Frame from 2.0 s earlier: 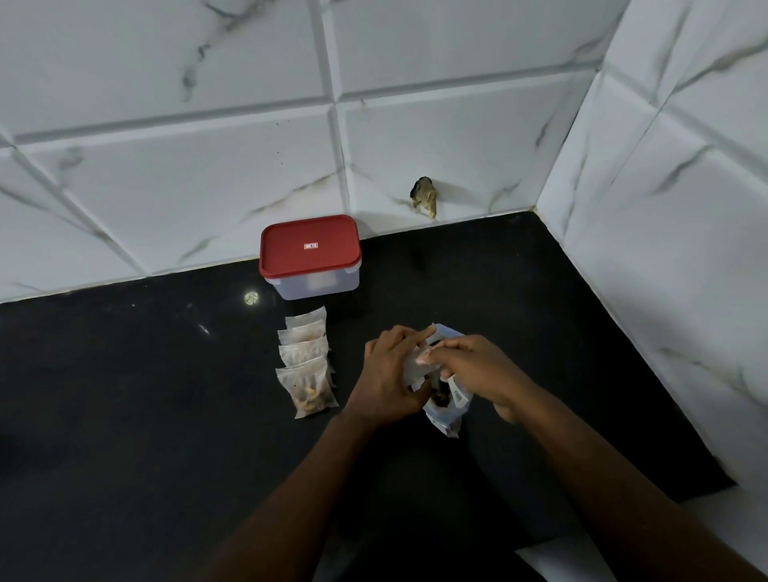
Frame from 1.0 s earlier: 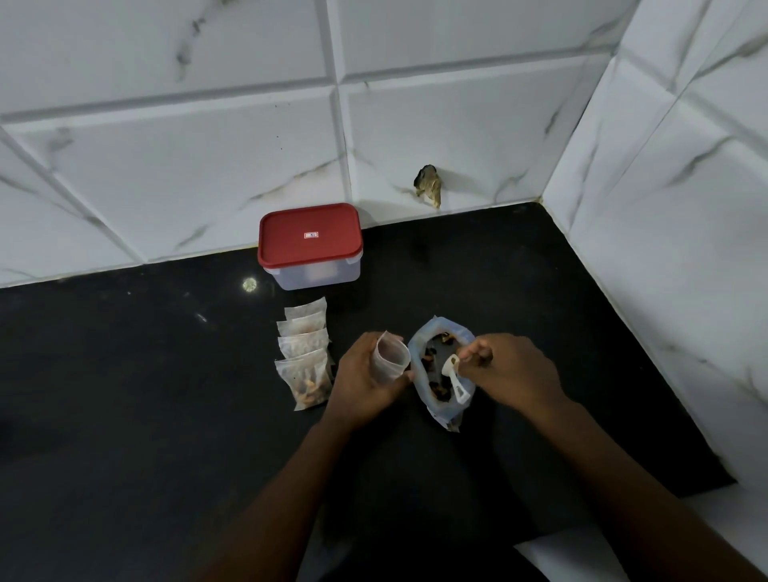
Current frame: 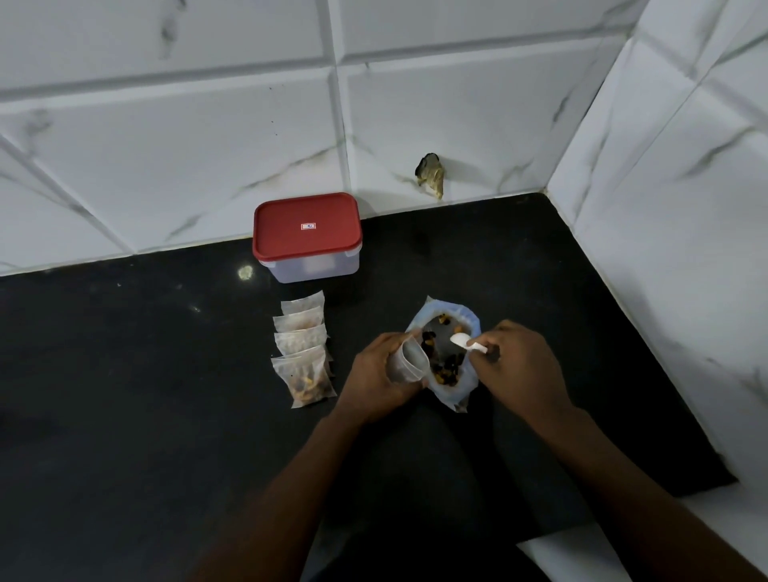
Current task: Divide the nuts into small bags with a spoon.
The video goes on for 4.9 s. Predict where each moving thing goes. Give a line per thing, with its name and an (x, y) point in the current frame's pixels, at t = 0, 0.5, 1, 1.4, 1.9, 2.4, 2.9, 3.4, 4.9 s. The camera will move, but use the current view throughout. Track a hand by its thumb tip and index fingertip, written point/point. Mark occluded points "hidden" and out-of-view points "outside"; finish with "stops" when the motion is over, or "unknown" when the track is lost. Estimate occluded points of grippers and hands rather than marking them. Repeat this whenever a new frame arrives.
white plastic measuring spoon: (468, 343) (457, 348) (449, 347) (446, 349) (441, 355) (440, 352) (444, 355) (441, 340) (448, 354)
right hand: (470, 355)/(470, 349) (466, 336)/(453, 338) (448, 348)/(445, 336) (450, 325)/(452, 327) (433, 332)/(440, 335) (434, 332)/(436, 333) (441, 336)/(440, 334) (439, 325)/(443, 324) (440, 324)/(442, 330)

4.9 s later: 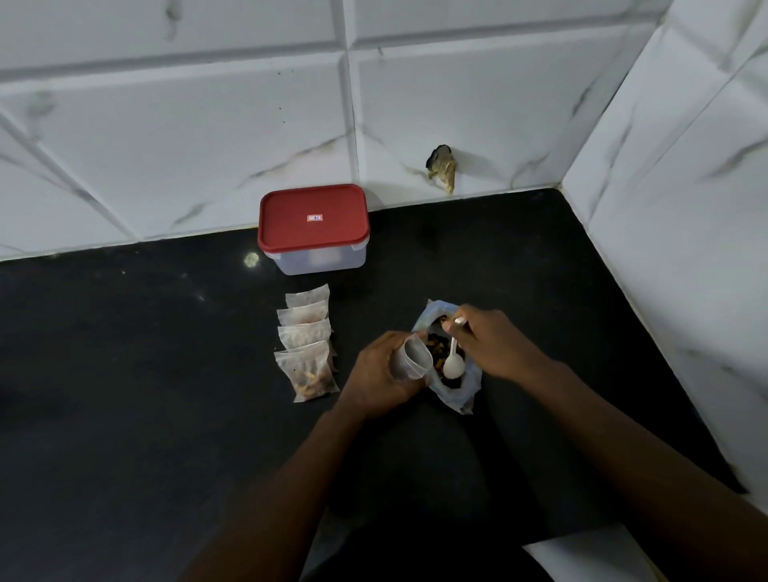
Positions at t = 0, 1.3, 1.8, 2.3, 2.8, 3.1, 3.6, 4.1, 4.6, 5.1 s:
white plastic measuring spoon: (455, 354) (465, 335) (447, 344) (443, 346) (452, 335) (440, 333) (414, 355) (446, 326) (460, 329) (448, 357)
left hand: (428, 375)/(420, 336) (429, 375)/(420, 334) (427, 377)/(418, 337) (428, 379)/(422, 337) (423, 377)/(420, 322) (420, 369)/(410, 327) (417, 367)/(413, 348) (416, 370)/(413, 343) (413, 383)/(418, 333) (414, 383)/(417, 332)
right hand: (447, 323)/(449, 329) (469, 332)/(462, 331) (453, 348)/(443, 338) (457, 349)/(450, 342) (476, 346)/(467, 339) (470, 343)/(455, 333) (447, 356)/(430, 352) (471, 343)/(465, 329) (465, 336)/(463, 329) (457, 363)/(451, 366)

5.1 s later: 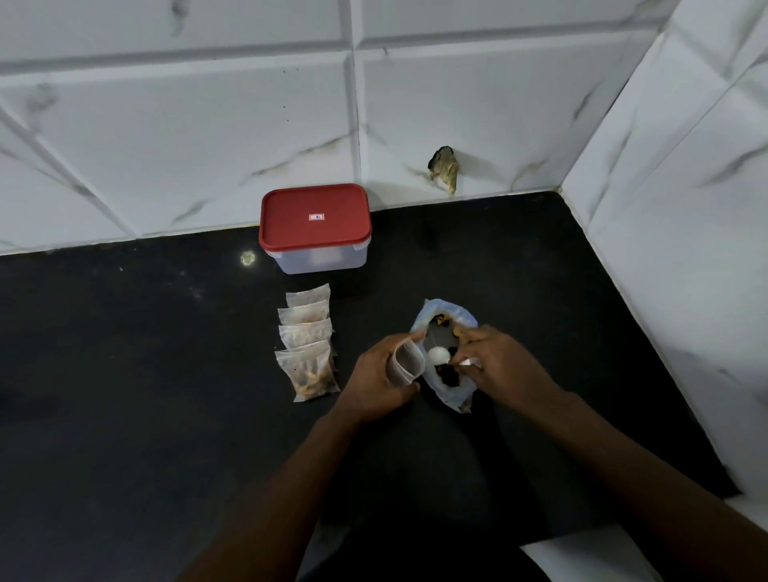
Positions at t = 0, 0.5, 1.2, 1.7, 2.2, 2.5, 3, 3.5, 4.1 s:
small clear zip bag: (406, 362) (399, 369) (399, 374) (406, 375) (400, 373) (397, 373) (395, 374) (402, 375) (402, 368)
white plastic measuring spoon: (449, 358) (457, 342) (455, 359) (446, 369) (458, 356) (457, 342) (458, 344) (443, 367) (446, 356)
left hand: (415, 384)/(419, 332) (407, 393)/(410, 339) (408, 398)/(413, 343) (415, 400)/(418, 344) (411, 397)/(412, 342) (409, 398)/(409, 342) (407, 398)/(409, 343) (411, 401)/(414, 344) (414, 398)/(416, 339)
right hand: (458, 364)/(452, 367) (463, 350)/(455, 349) (460, 361)/(450, 358) (453, 372)/(450, 368) (460, 364)/(458, 357) (459, 348)/(454, 346) (462, 349)/(456, 341) (446, 370)/(439, 366) (462, 359)/(460, 353)

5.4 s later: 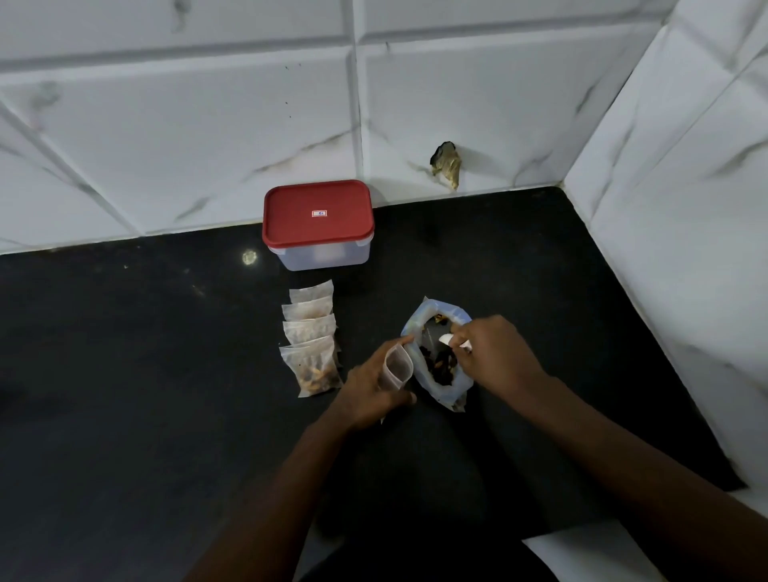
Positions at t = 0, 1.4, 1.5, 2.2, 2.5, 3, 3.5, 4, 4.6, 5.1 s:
white plastic measuring spoon: (452, 341) (443, 352) (444, 353) (444, 353) (442, 351) (446, 347) (451, 343) (451, 333) (411, 362) (404, 375)
left hand: (413, 395)/(410, 334) (416, 396)/(413, 334) (416, 397)/(413, 334) (411, 397)/(407, 334) (412, 401)/(412, 335) (418, 401)/(418, 332) (423, 404)/(417, 328) (412, 388)/(399, 343) (410, 387)/(405, 359) (420, 383)/(409, 357)
right hand: (456, 342)/(449, 344) (447, 350)/(441, 346) (449, 345)/(445, 341) (448, 338)/(447, 350) (452, 336)/(448, 349) (463, 332)/(455, 342) (474, 336)/(463, 341) (479, 325)/(466, 330) (419, 358)/(417, 361) (420, 392)/(412, 376)

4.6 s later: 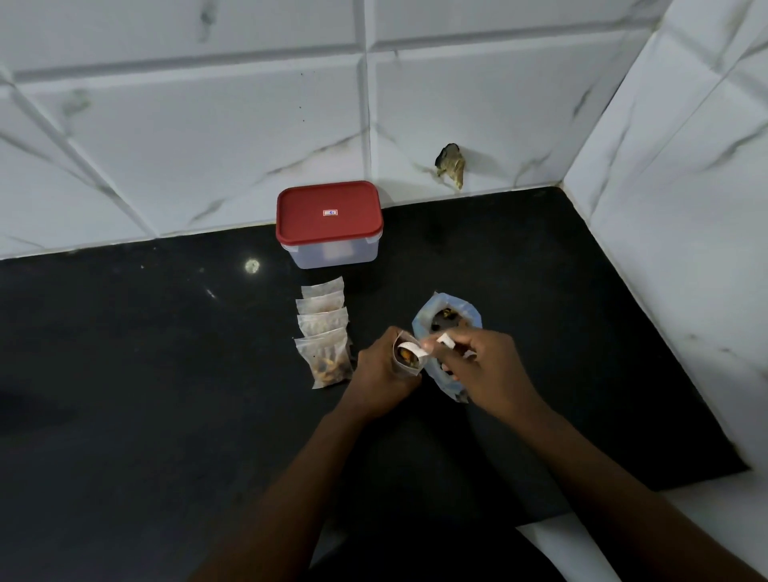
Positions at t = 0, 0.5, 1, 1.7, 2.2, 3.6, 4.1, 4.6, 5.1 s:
white plastic measuring spoon: (424, 348) (417, 360) (439, 345) (459, 324) (448, 314) (457, 325) (449, 335) (442, 335) (442, 334)
left hand: (422, 375)/(417, 348) (432, 370)/(420, 346) (420, 374)/(421, 345) (424, 368)/(426, 316) (421, 365)/(425, 313) (408, 374)/(415, 323) (406, 385)/(412, 331) (409, 388)/(419, 333) (411, 391)/(421, 332)
right hand: (431, 344)/(429, 347) (433, 375)/(425, 362) (460, 354)/(455, 344) (464, 334)/(460, 328) (462, 341)/(457, 331) (460, 327)/(458, 327) (449, 338)/(448, 344) (447, 336)/(445, 333) (454, 334)/(452, 335)

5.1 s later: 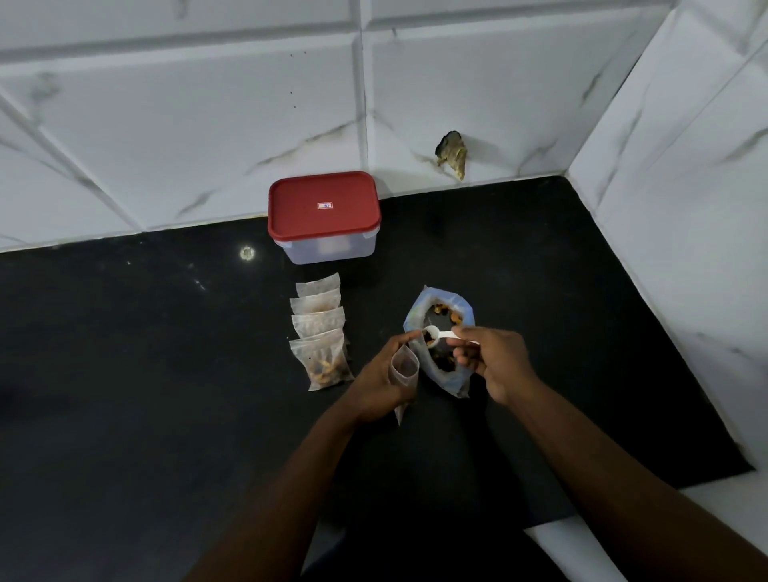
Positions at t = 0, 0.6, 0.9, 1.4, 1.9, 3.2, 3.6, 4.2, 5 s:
white plastic measuring spoon: (443, 335) (446, 325) (422, 353) (418, 375) (426, 372) (449, 345) (450, 344) (453, 333) (430, 374)
left hand: (411, 393)/(421, 333) (418, 387)/(407, 333) (421, 393)/(406, 354) (425, 388)/(417, 363) (428, 380)/(421, 353) (414, 391)/(413, 353) (420, 394)/(417, 355) (416, 393)/(413, 358) (428, 393)/(418, 356)
right hand: (455, 334)/(453, 336) (470, 327)/(460, 327) (444, 356)/(435, 349) (435, 386)/(424, 374) (445, 379)/(438, 368) (453, 342)/(448, 348) (460, 342)/(458, 344) (469, 334)/(464, 332) (449, 383)/(440, 374)

